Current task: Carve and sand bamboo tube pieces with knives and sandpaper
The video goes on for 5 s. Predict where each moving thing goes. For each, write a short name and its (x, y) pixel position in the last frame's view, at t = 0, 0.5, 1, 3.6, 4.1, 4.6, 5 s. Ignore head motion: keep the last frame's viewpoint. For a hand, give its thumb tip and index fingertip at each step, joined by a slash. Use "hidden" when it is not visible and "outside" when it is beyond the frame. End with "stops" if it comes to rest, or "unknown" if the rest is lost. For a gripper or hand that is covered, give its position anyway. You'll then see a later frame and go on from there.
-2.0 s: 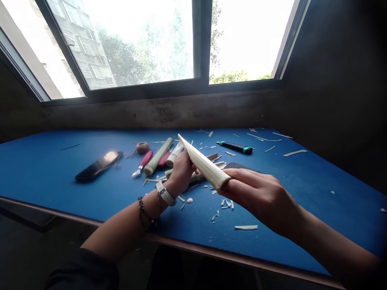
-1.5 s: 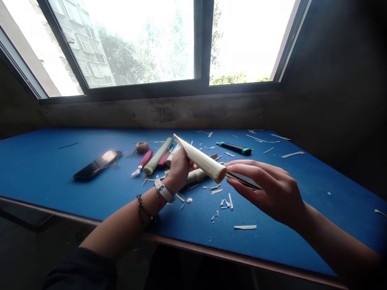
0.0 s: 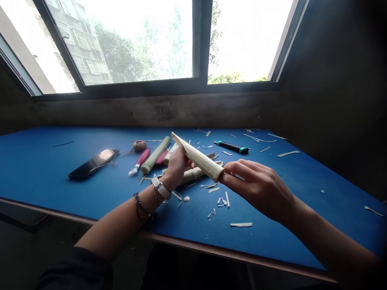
pale shaved bamboo tube: (199, 160) (199, 160) (199, 160) (203, 205) (245, 180) (238, 181) (239, 181)
right hand: (227, 176)/(220, 177) (224, 181)/(221, 183) (232, 173)/(226, 172) (212, 203)/(200, 186) (226, 179)/(232, 167) (226, 181)/(228, 166) (224, 185)/(222, 165)

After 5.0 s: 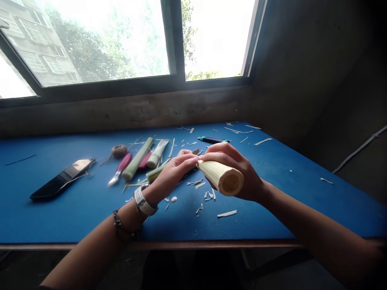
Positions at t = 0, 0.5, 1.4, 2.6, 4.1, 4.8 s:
pale shaved bamboo tube: (219, 175) (223, 173) (202, 156) (209, 149) (208, 153) (210, 149)
left hand: (197, 158)/(203, 163) (200, 172)/(203, 175) (195, 162)/(193, 160) (197, 163)/(192, 162) stops
right hand: (206, 181)/(201, 162) (207, 184)/(201, 170) (214, 174)/(202, 168) (214, 159)/(213, 147) (216, 162)/(210, 152) (217, 158)/(217, 149)

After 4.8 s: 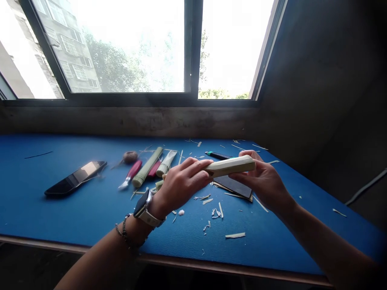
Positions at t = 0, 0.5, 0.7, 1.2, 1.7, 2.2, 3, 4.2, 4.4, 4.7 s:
pale shaved bamboo tube: (225, 167) (224, 172) (226, 168) (231, 164) (216, 152) (241, 187) (236, 183) (194, 154) (200, 158) (197, 156)
left hand: (210, 179)/(208, 179) (212, 183)/(208, 181) (213, 181)/(209, 179) (213, 180)/(212, 178) (202, 167)/(200, 165) (219, 185)/(217, 181) (217, 185)/(215, 179) (191, 164)/(193, 162) (196, 164)/(199, 163) (194, 157)/(193, 159)
right hand: (231, 176)/(231, 166) (229, 182)/(218, 167) (230, 177)/(228, 166) (236, 176)/(236, 163) (248, 175)/(245, 144) (225, 197)/(221, 175) (225, 194)/(219, 172) (231, 163)/(226, 167) (229, 164)/(224, 171) (228, 164)/(225, 172)

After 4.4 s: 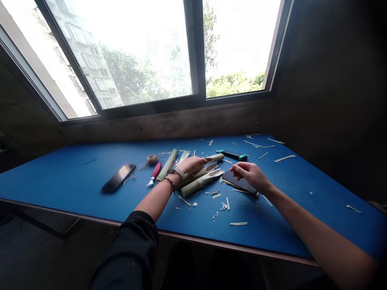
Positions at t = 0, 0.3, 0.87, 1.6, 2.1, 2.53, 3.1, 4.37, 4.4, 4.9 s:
green bamboo tube with slanted cut: (198, 172) (198, 172) (195, 166) (195, 172) (198, 179) (197, 172) (192, 157) (182, 165) (182, 165) (188, 166)
red-handled carving knife: (172, 168) (172, 168) (172, 168) (172, 168) (172, 168) (172, 168) (172, 168) (172, 168) (172, 168) (194, 154)
black and teal utility knife: (233, 155) (233, 155) (233, 155) (233, 155) (233, 155) (233, 155) (233, 155) (240, 162) stops
left hand: (206, 164)/(209, 163) (204, 158)/(204, 159) (199, 167)/(196, 174) (201, 185)/(204, 177) (200, 190)/(204, 183) (196, 183)/(200, 176) (194, 169)/(194, 164) (194, 173)/(190, 169) (194, 173)/(190, 169) (190, 175)/(189, 171)
right hand: (232, 166)/(229, 171) (232, 166)/(230, 171) (229, 165)/(226, 165) (222, 182)/(215, 183) (218, 196)/(210, 190) (227, 187)/(215, 179) (236, 160)/(235, 148) (203, 140)/(202, 141) (193, 142)/(192, 143) (163, 168)/(167, 164)

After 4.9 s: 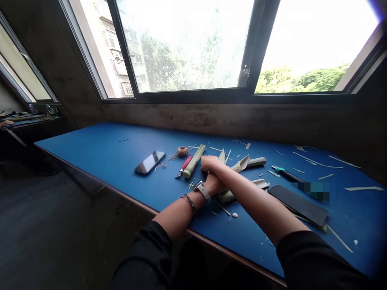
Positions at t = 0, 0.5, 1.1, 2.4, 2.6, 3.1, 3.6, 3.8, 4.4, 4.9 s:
green bamboo tube with slanted cut: (236, 168) (241, 163) (256, 177) (252, 168) (271, 176) (276, 191) (281, 194) (282, 197) (269, 209) (273, 206)
red-handled carving knife: (241, 156) (309, 140) (297, 188) (325, 178) (295, 200) (330, 198) (315, 197) (310, 196) (296, 194) (292, 194)
left hand: (228, 178)/(226, 172) (241, 172)/(238, 166) (250, 187)/(250, 176) (252, 181)/(250, 172) (262, 191)/(262, 180) (262, 199)/(266, 188) (264, 204)/(270, 191) (263, 206)/(267, 195) (262, 215)/(266, 205) (264, 214)/(267, 201)
right hand: (197, 163)/(200, 159) (294, 147)/(299, 137) (298, 193)/(284, 181) (316, 186)/(308, 179) (300, 198)/(289, 190) (301, 195)/(303, 189) (318, 196)/(312, 197) (326, 202)/(308, 201) (284, 205)/(290, 212) (290, 205)/(293, 213)

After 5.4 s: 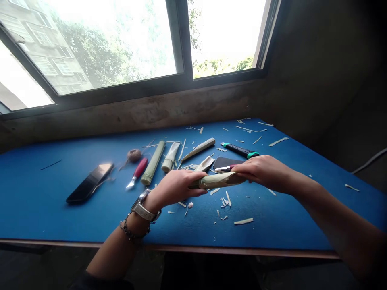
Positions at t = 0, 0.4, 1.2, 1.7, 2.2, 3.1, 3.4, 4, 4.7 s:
green bamboo tube with slanted cut: (215, 180) (222, 182) (215, 178) (215, 181) (219, 178) (215, 166) (216, 165) (218, 163) (215, 159)
left hand: (205, 192)/(208, 178) (205, 195)/(208, 182) (200, 188)/(202, 176) (201, 190)/(205, 178) (203, 190)/(207, 174) (202, 183)/(205, 171) (204, 180)/(203, 166) (206, 177)/(202, 163) (205, 175)/(201, 161)
right hand: (236, 174)/(235, 178) (246, 180)/(241, 187) (236, 171)/(239, 178) (226, 178)/(242, 180) (237, 172)/(245, 180) (261, 146)/(250, 144) (238, 167)/(224, 160) (235, 166)/(220, 161) (239, 158)/(225, 150)

